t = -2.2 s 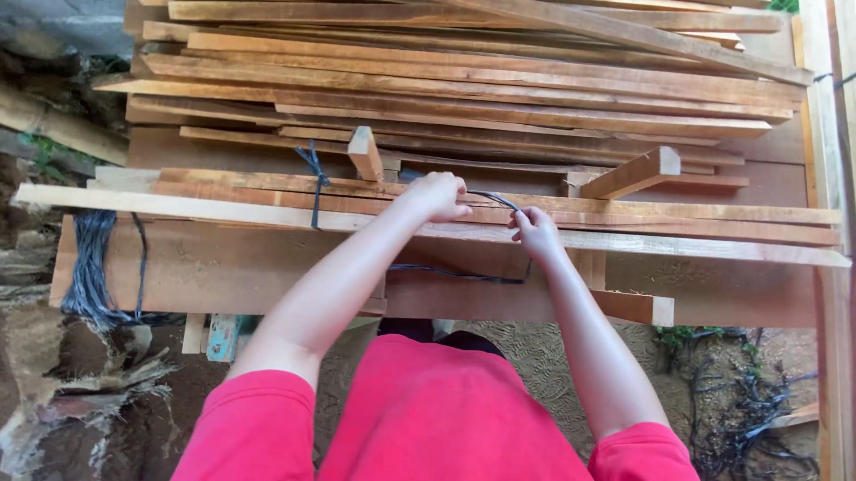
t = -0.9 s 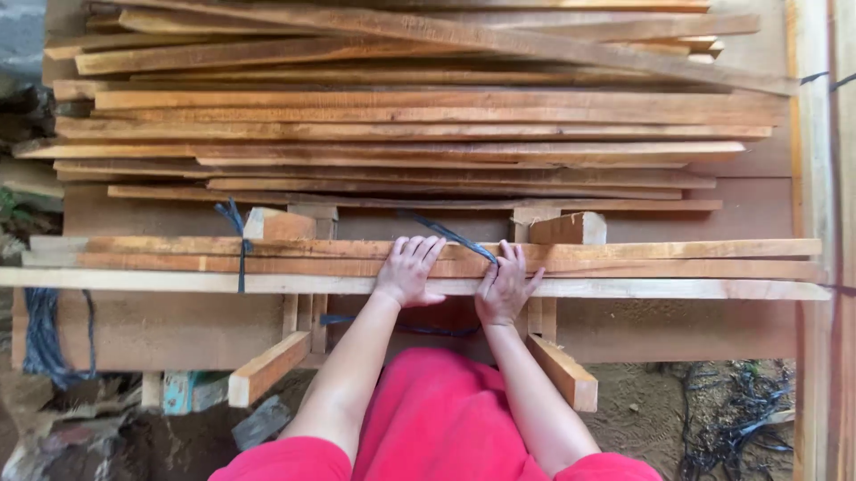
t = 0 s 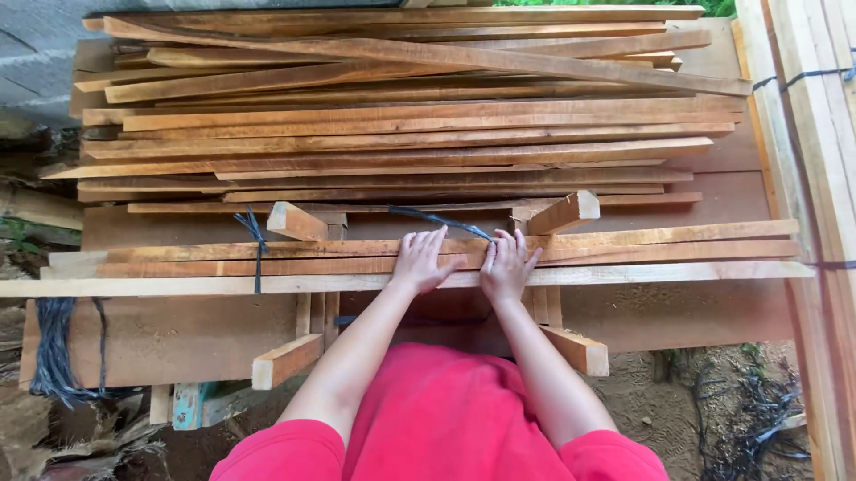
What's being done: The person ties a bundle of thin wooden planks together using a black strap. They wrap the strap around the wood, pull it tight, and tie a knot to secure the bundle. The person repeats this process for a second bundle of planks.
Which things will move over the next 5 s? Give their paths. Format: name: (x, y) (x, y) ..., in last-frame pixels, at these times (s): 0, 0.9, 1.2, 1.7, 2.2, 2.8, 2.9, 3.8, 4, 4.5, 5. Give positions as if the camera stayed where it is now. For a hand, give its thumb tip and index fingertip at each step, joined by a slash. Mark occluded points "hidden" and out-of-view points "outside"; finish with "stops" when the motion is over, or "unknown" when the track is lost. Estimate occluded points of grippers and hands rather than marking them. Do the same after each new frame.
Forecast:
bundle of thin wooden planks: (417, 265) (442, 263) stops
black plastic strap: (457, 224) (452, 299) (446, 324) (467, 248) (483, 236) (475, 232) (485, 274) (463, 236) (462, 236) (499, 245) (508, 248)
left hand: (462, 259)/(444, 227) (464, 336)/(460, 341) (443, 244)/(443, 239) (475, 244)/(453, 251) (498, 204)/(496, 223) (481, 231)/(486, 243) (478, 231)/(482, 245) (474, 220)/(480, 235) (472, 215)/(482, 228) (487, 220)/(492, 232) (496, 230)/(497, 241)
right hand: (492, 244)/(491, 245) (463, 306)/(461, 320) (465, 314)/(461, 320) (460, 317)/(462, 321) (475, 316)/(469, 329) (492, 287)/(484, 307) (495, 253)/(488, 278) (469, 252)/(480, 231) (473, 249)/(476, 246) (488, 260)/(491, 265) (472, 239)/(470, 247)

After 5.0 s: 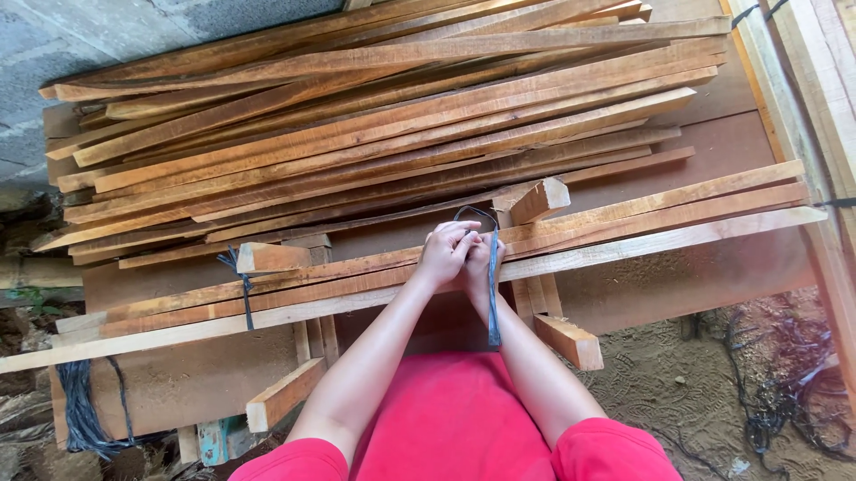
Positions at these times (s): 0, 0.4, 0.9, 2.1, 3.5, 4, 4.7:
black plastic strap: (492, 247) (499, 241) (476, 235) (459, 240) (478, 213) (482, 226) (470, 237)
left hand: (475, 233)/(479, 243) (469, 224)/(465, 232) (467, 226)/(462, 240) (471, 234)/(466, 234) (453, 215)/(457, 222) (466, 241)/(466, 247) (463, 233)/(461, 234)
right hand: (456, 243)/(456, 250) (466, 232)/(461, 243) (470, 227)/(469, 237) (469, 251)/(468, 252) (459, 258)/(462, 259) (461, 254)/(467, 256) (467, 244)/(465, 245)

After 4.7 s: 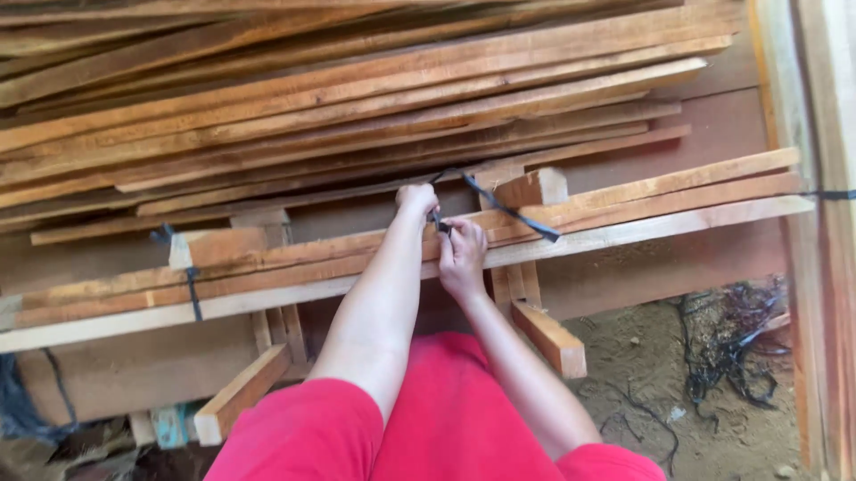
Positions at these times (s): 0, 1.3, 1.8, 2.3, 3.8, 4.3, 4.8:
left hand: (434, 208)/(432, 208) (436, 192)/(442, 201) (430, 187)/(438, 197) (449, 186)/(450, 202) (446, 184)/(439, 202) (438, 217)/(437, 224) (430, 205)/(431, 211)
right hand: (438, 233)/(436, 233) (442, 211)/(434, 228) (435, 246)/(433, 251) (431, 246)/(433, 248) (444, 243)/(440, 250) (453, 230)/(439, 237) (434, 207)/(438, 210)

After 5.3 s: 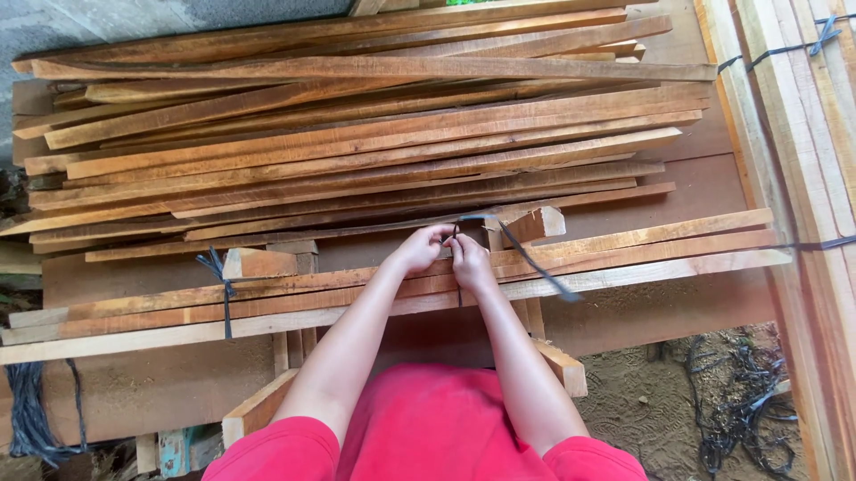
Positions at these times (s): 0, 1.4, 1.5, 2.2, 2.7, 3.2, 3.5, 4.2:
black plastic strap: (456, 234) (454, 255) (453, 255) (455, 258) (452, 253) (449, 255) (453, 246) (455, 248)
left hand: (436, 249)/(458, 231) (450, 256)/(451, 254) (451, 255)/(452, 254) (452, 256)/(452, 255) (452, 260)/(455, 247) (451, 242)/(450, 243) (450, 234)/(449, 236) (462, 241)/(459, 245)
right hand: (452, 241)/(445, 247) (457, 257)/(450, 253) (456, 259)/(450, 252) (443, 269)/(454, 250) (455, 257)/(461, 256) (454, 257)/(461, 261) (454, 261)/(459, 270) (454, 260)/(454, 264)

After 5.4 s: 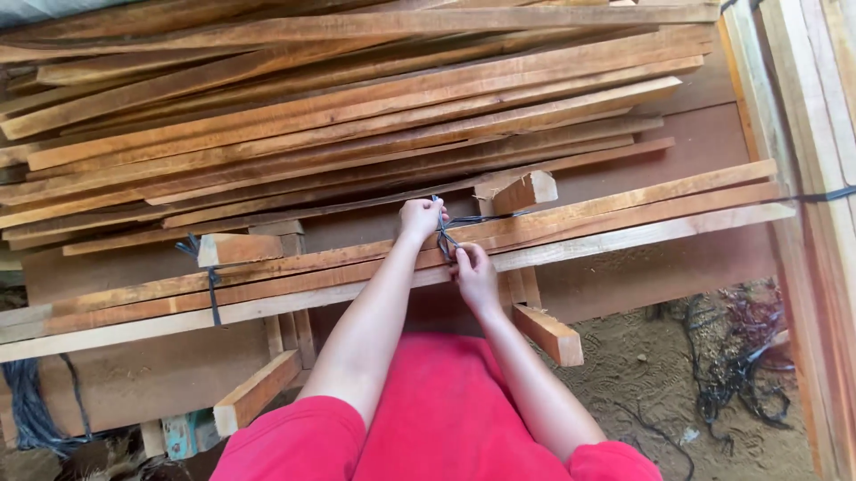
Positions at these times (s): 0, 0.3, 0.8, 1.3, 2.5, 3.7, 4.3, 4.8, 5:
bundle of thin wooden planks: (401, 265) (401, 265) (381, 261) (375, 264) (393, 287) (384, 294) (397, 291) stops
black plastic strap: (445, 234) (428, 355) stops
left hand: (442, 204)/(445, 212) (370, 227)/(353, 210) (351, 261)/(333, 242) (356, 271)/(328, 248) (376, 322)/(356, 284) (375, 321)/(354, 287) (377, 327)/(359, 288) (344, 323)/(354, 290) (348, 331)/(355, 290)
right hand: (461, 253)/(453, 251) (441, 234)/(438, 231) (364, 274)/(388, 244) (372, 279)/(395, 240) (407, 320)/(410, 279) (404, 320)/(406, 277) (474, 300)/(469, 261) (472, 296)/(471, 278) (474, 301)/(468, 275)

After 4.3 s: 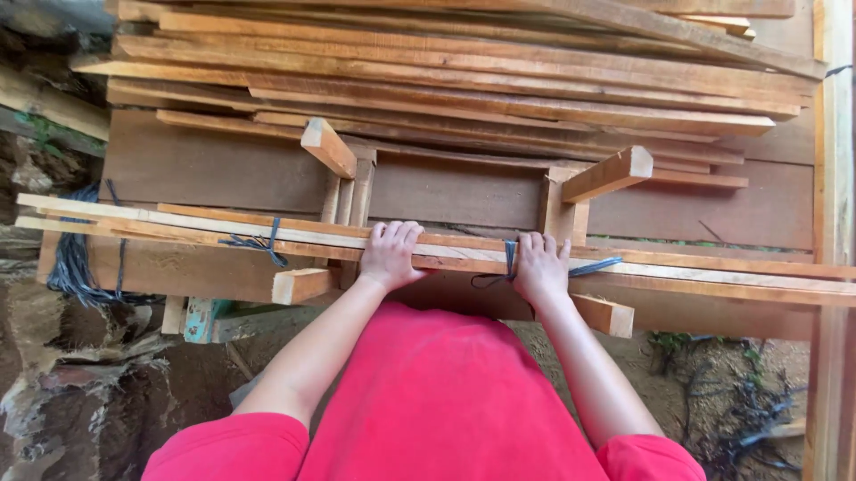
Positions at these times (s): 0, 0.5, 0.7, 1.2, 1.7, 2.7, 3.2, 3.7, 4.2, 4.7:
bundle of thin wooden planks: (439, 253) (444, 255) (446, 254) (421, 243) (387, 244) (430, 231) (425, 207) (433, 208) (432, 216) (432, 219)
left hand: (423, 272)/(420, 229) (392, 259)/(411, 232) (395, 267)/(414, 231) (359, 246)/(369, 268) (346, 224)/(375, 225) (364, 235)/(381, 247) (363, 190)/(376, 214) (361, 192)/(377, 208) (331, 218)/(348, 225) (337, 210)/(348, 233)
right hand: (517, 276)/(524, 238) (522, 268)/(525, 251) (521, 274)/(523, 248) (384, 223)/(406, 230) (357, 235)/(382, 234) (470, 261)/(472, 219) (466, 213)/(484, 190) (497, 249)/(482, 186) (498, 222)/(516, 206) (498, 225)/(508, 211)

